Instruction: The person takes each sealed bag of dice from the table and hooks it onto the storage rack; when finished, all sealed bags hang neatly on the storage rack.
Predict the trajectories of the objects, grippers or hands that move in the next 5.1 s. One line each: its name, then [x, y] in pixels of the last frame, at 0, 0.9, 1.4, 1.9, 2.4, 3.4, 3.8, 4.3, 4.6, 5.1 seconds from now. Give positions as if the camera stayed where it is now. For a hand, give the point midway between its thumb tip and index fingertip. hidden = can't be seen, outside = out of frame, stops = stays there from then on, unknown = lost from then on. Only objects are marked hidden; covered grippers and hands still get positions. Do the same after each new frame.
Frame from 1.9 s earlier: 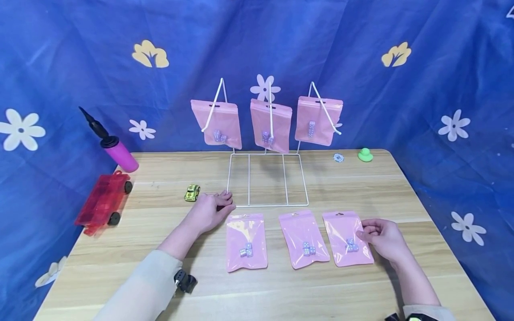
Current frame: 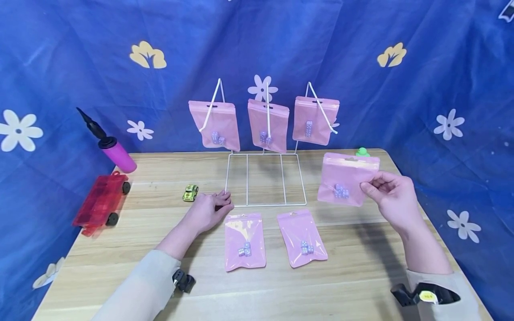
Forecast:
pink sealed bag of dice: [348, 179] [332, 156] [326, 148] [322, 138] stops
right hand: [349, 184] [333, 159] [325, 151] [322, 142] [328, 150] [315, 209] [308, 224] [301, 229] stops

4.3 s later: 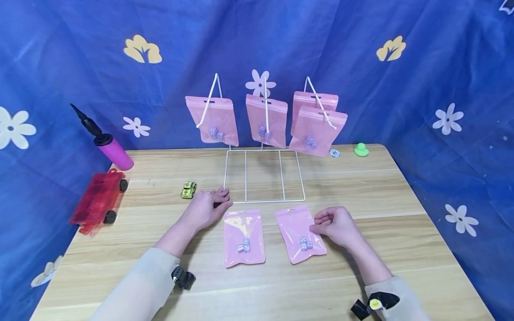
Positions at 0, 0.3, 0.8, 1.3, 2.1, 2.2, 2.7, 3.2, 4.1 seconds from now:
pink sealed bag of dice: [300, 235] [300, 235] [301, 231] [301, 224] [305, 194] [305, 191] [295, 174] [277, 164] [267, 156]
right hand: [300, 226] [299, 226] [300, 222] [303, 219] [309, 194] [308, 190] [300, 174] [284, 163] [272, 155]

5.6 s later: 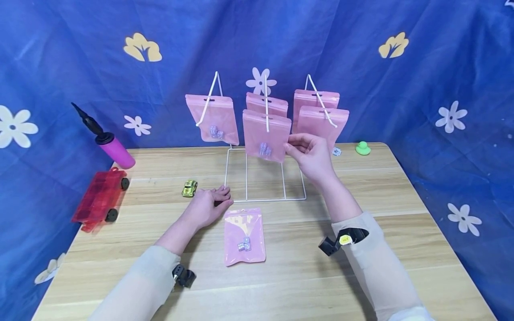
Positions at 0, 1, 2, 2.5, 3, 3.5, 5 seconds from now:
pink sealed bag of dice: [245, 236] [245, 236] [245, 236] [244, 237] [247, 233] [255, 214] [233, 169]
right hand: [271, 143] [267, 201] [249, 231] [245, 231] [249, 229] [258, 215] [242, 172]

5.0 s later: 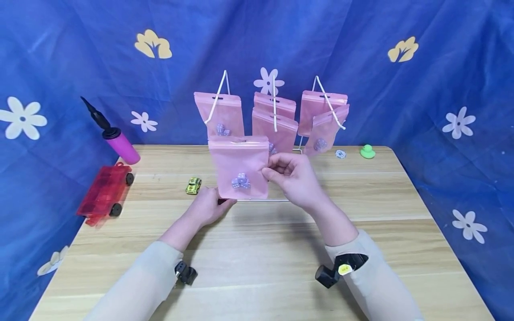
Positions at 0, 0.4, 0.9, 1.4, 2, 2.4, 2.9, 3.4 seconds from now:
pink sealed bag of dice: [240, 168] [222, 160] [213, 154] [213, 152] [215, 145] [217, 138] [218, 132] [217, 129]
right hand: [249, 171] [233, 165] [222, 155] [220, 152] [220, 147] [222, 140] [222, 139] [230, 147]

